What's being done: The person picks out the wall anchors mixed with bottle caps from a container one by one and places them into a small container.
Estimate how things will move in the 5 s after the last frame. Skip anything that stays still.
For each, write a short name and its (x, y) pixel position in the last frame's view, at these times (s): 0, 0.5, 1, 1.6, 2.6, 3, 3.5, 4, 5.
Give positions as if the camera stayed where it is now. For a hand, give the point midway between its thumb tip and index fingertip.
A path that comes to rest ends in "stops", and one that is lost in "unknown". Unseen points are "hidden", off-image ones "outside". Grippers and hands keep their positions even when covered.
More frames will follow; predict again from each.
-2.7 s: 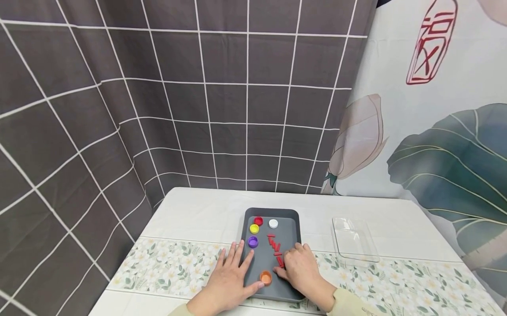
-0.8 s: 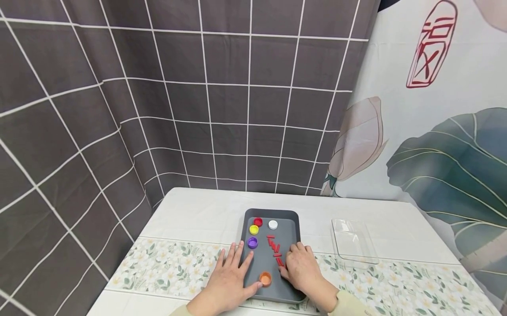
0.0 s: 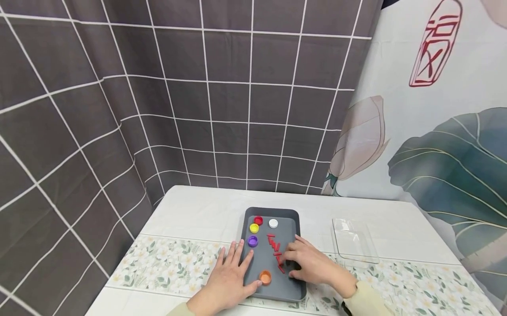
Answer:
red wall anchor: (281, 268) (281, 269) (281, 269) (282, 270) (292, 257) (312, 247) (344, 236) (357, 234) hidden
right hand: (287, 272) (285, 273) (285, 273) (286, 275) (297, 260) (317, 250) (349, 240) (362, 236) (332, 238)

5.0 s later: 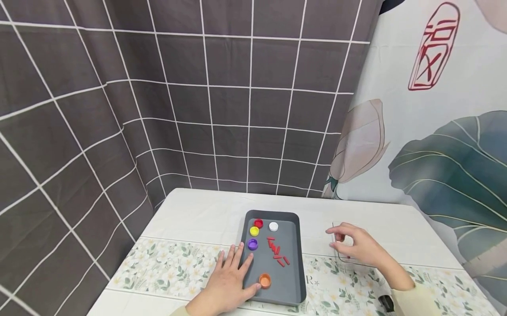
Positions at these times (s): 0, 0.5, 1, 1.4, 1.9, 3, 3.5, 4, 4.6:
red wall anchor: (287, 261) (287, 261) (287, 261) (287, 261) (287, 261) (289, 261) (292, 251) (316, 241) (346, 236)
right hand: (332, 241) (308, 249) (298, 255) (294, 260) (290, 265) (292, 263) (296, 254) (320, 244) (351, 238)

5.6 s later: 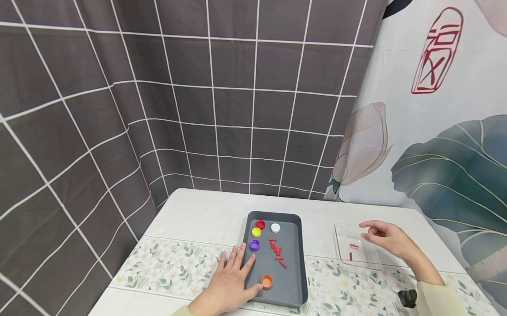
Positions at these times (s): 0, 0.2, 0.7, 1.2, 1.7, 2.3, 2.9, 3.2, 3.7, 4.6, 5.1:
right hand: (365, 232) (358, 234) (326, 243) (304, 252) (297, 259) (293, 262) (287, 268) (285, 268) (285, 268) (289, 266) (293, 261)

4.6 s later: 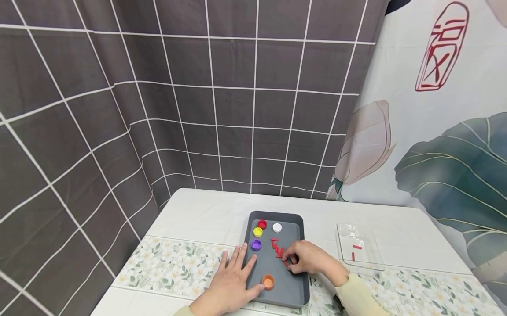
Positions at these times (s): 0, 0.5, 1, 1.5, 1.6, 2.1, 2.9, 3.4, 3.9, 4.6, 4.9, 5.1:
red wall anchor: (287, 264) (290, 257) (309, 248) (329, 241) (332, 240) (351, 237) (344, 240) stops
right hand: (290, 267) (294, 262) (313, 250) (333, 245) (338, 243) (358, 239) (353, 232) (325, 235) (302, 242) (285, 255) stops

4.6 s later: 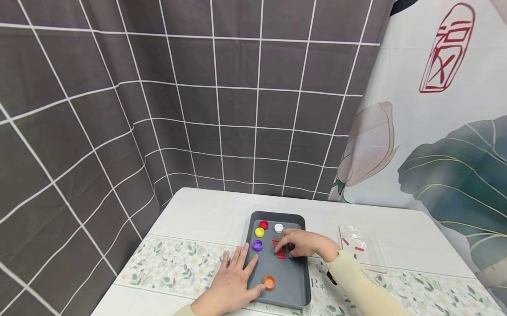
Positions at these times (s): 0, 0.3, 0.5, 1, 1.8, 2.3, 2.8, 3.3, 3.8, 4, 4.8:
red wall anchor: (281, 258) (281, 258) (281, 258) (282, 257) (282, 258) (281, 259) (280, 250) (304, 244) (335, 243) (348, 241) (374, 239)
right hand: (287, 256) (286, 257) (285, 259) (285, 260) (285, 261) (285, 263) (285, 254) (309, 247) (341, 245) (353, 243) (380, 241)

